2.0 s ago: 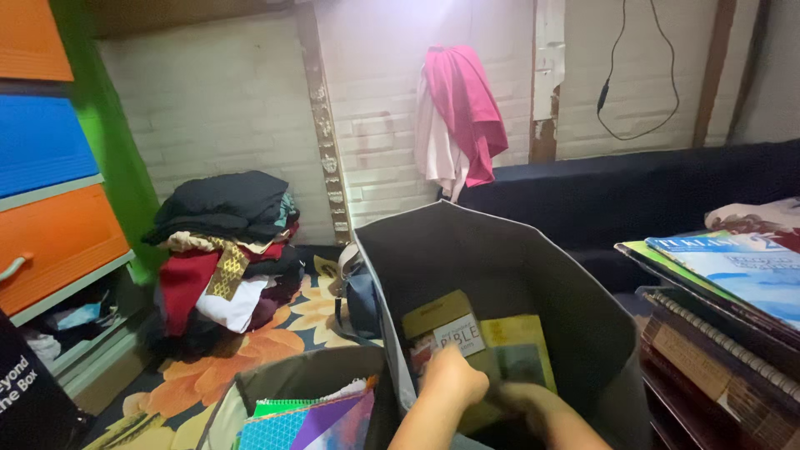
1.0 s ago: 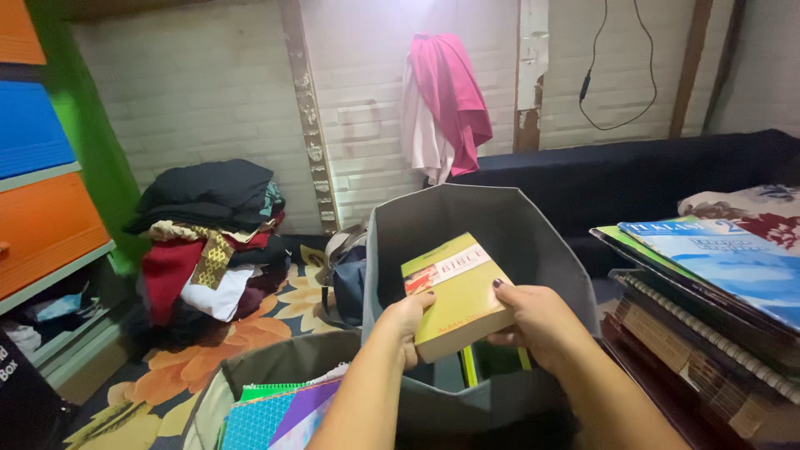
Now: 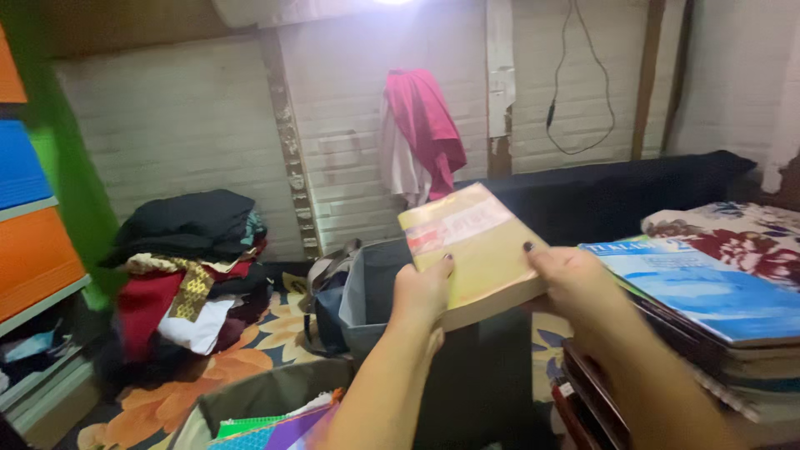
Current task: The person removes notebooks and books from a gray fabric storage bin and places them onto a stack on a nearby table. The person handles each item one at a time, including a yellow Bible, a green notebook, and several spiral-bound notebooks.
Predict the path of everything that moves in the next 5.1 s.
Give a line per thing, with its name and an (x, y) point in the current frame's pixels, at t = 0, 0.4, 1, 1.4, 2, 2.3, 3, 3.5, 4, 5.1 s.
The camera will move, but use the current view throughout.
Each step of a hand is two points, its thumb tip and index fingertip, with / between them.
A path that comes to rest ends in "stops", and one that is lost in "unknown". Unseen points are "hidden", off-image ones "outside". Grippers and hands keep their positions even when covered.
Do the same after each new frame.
thick yellow Bible: (475, 252) (641, 226) (686, 258) (710, 270) stops
small yellow book with landscape picture: (448, 359) (448, 359) (448, 359) (448, 359) (448, 359) (448, 359) (448, 359) (472, 363) (444, 364) (437, 439)
tall gray fabric bin: (444, 344) (444, 344) (444, 344) (444, 344) (439, 325) (436, 331) (465, 326) (465, 349) stops
left hand: (451, 258)/(450, 261) (630, 232)/(620, 230) (740, 274)/(701, 227) (654, 254)/(618, 226) (430, 316)/(429, 321) (431, 378)/(429, 371) (432, 411)/(420, 381) (452, 402)/(439, 395) (448, 398)/(436, 391) (429, 370)/(418, 374)
right hand: (533, 250)/(523, 274) (765, 213)/(742, 238) (797, 257)/outside (699, 259)/(703, 254) (454, 326)/(452, 318) (450, 374)/(463, 385) (464, 407)/(475, 401) (473, 386)/(483, 381) (458, 377)/(460, 387) (453, 413)/(456, 415)

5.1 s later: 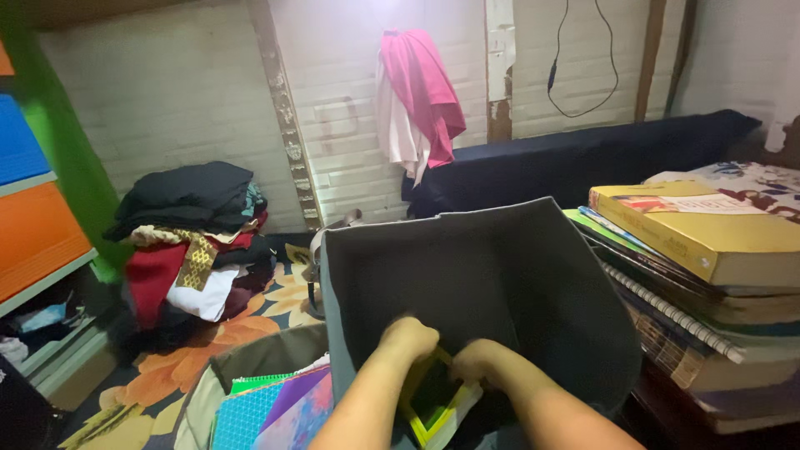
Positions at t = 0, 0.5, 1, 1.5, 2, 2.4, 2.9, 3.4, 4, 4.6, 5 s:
small yellow book with landscape picture: (438, 397) (442, 239) (457, 230) (531, 190) (691, 197) (684, 201) stops
tall gray fabric bin: (475, 319) (475, 319) (475, 319) (475, 319) (475, 319) (475, 319) (475, 319) (434, 299) (435, 308) (440, 309) (448, 252)
short olive fabric bin: (256, 390) (256, 390) (256, 390) (256, 390) (256, 390) (256, 390) (256, 390) (256, 390) (276, 429) (281, 426) (288, 428)
left hand: (428, 336)/(418, 340) (467, 266)/(432, 241) (477, 279)/(423, 246) (530, 230)/(492, 196) (742, 220)/(650, 186) (762, 239)/(667, 195) (497, 311)/(436, 273) (390, 387)/(342, 355) (379, 408)/(338, 381) (378, 414)/(374, 411) (396, 418)/(396, 408)
right hand: (453, 376)/(456, 378) (463, 240)/(461, 245) (478, 238)/(475, 243) (568, 181)/(569, 166) (717, 200)/(725, 184) (729, 203)/(731, 192) (471, 281)/(455, 238) (396, 354)/(375, 285) (415, 349)/(385, 302) (440, 343)/(438, 327) (447, 282)/(454, 271)

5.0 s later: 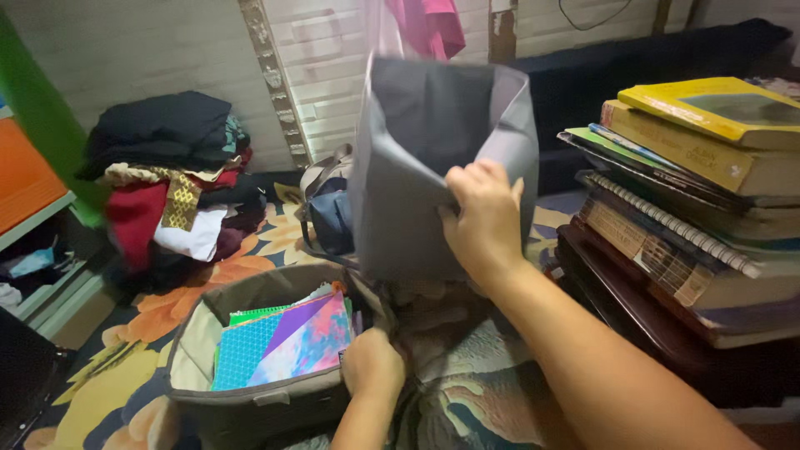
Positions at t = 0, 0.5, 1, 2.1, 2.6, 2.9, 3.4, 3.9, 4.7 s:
tall gray fabric bin: (440, 169) (337, 159) (145, 254) (128, 279) stops
short olive fabric bin: (281, 356) (443, 360) (467, 331) (443, 309) (443, 309) (436, 320) (371, 324) (368, 308) (368, 308)
teal, purple and pink notebook: (285, 344) (285, 344) (285, 344) (285, 344) (285, 344) (285, 344) (285, 344) (285, 344) (393, 334)
left hand: (390, 344)/(389, 335) (555, 339)/(540, 321) (588, 398)/(569, 345) (405, 327)/(386, 306) (375, 313)/(349, 275) (361, 320)/(347, 284) (306, 319)/(305, 290) (401, 335)/(366, 291) (411, 356)/(382, 301)
right hand: (439, 205)/(447, 192) (357, 207)/(355, 195) (184, 310)/(171, 306) (408, 323)/(409, 282) (486, 340)/(492, 312) (513, 322)/(506, 298) (458, 305)/(442, 277) (475, 334)/(453, 299) (426, 368)/(435, 318)

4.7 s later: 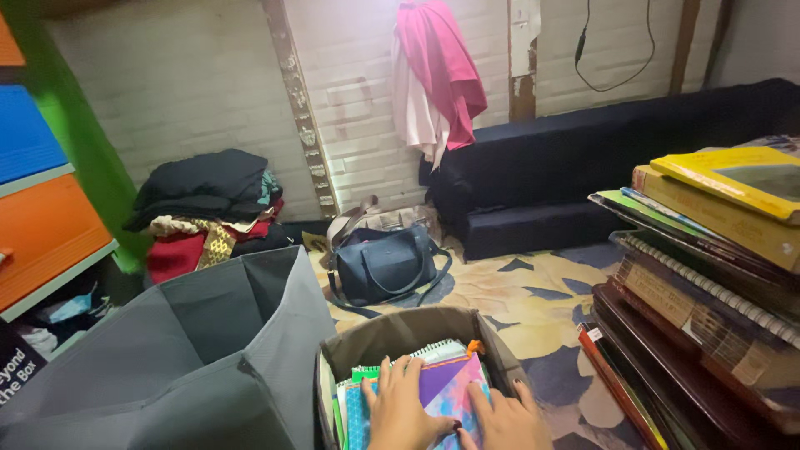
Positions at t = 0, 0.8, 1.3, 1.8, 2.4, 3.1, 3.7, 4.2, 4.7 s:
teal, purple and pink notebook: (431, 397) (522, 328) (573, 346) (540, 338) (564, 391) stops
green spiral notebook: (365, 373) (365, 373) (365, 373) (365, 373) (365, 373) (424, 424) (412, 368) (442, 338) (529, 318)
left hand: (451, 423)/(420, 360) (471, 334)/(459, 318) (545, 371)/(502, 334) (553, 373)/(507, 348) (469, 342)/(457, 321) (446, 414)/(412, 362) (379, 336)/(370, 342) (417, 358)/(400, 344) (531, 385)/(491, 338)
right hand: (464, 436)/(472, 380) (570, 356)/(575, 344) (569, 362)/(566, 351) (541, 363)/(528, 369) (493, 345)/(522, 303) (454, 431)/(468, 367) (462, 405)/(500, 341) (485, 385)/(488, 358) (566, 348)/(563, 349)

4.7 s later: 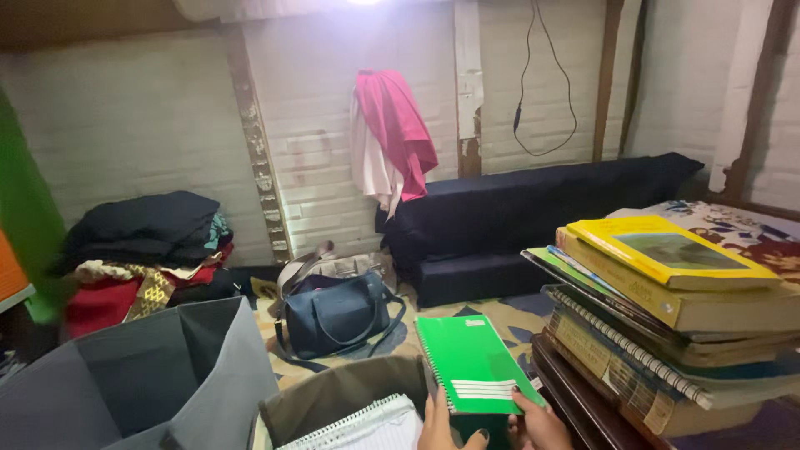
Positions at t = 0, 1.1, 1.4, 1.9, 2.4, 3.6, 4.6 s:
green spiral notebook: (475, 363) (437, 417) stops
coverless blank lined notebook: (369, 431) (369, 431) outside outside (366, 444) (360, 445) (483, 358)
left hand: (479, 432)/(441, 383) outside/(338, 423) outside/(330, 413) outside/(339, 428) (333, 416)/(322, 423) (333, 428)/(308, 435) (486, 399)/(458, 368)
right hand: (514, 391)/(511, 392) outside/(389, 424) outside/(413, 417) outside/(418, 411) (411, 449)/(443, 389) outside/(407, 438) (513, 390)/(520, 376)

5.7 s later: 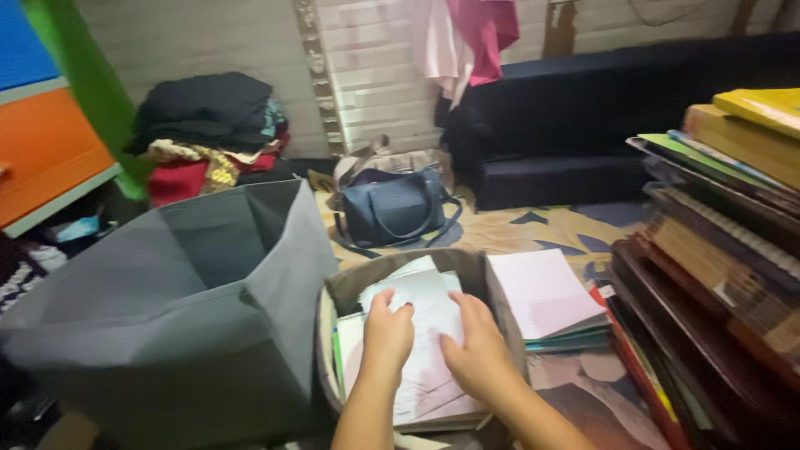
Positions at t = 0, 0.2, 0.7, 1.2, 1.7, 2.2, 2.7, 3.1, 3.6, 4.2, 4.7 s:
coverless notebook with handwritten notes: (422, 344) (417, 343) (421, 355) (421, 357) (421, 358) (420, 300) (421, 283) (504, 263) (563, 274) (545, 283) (545, 283)
left hand: (408, 307)/(394, 291) (385, 325)/(369, 313) (376, 334)/(373, 327) (372, 338)/(383, 331) (375, 342)/(383, 327) (363, 296)/(363, 280) (387, 307)/(394, 307) (473, 271)/(473, 259) (563, 335)/(530, 295) (501, 304)/(474, 268) (434, 411)/(402, 325)
right hand: (446, 336)/(455, 292) (453, 350)/(462, 310) (459, 354)/(479, 342) (456, 375)/(479, 373) (464, 380)/(478, 357) (471, 331)/(463, 304) (481, 310)/(474, 306) (546, 297)/(539, 282) (586, 301)/(585, 296) (517, 290)/(546, 257) (450, 347)/(463, 313)

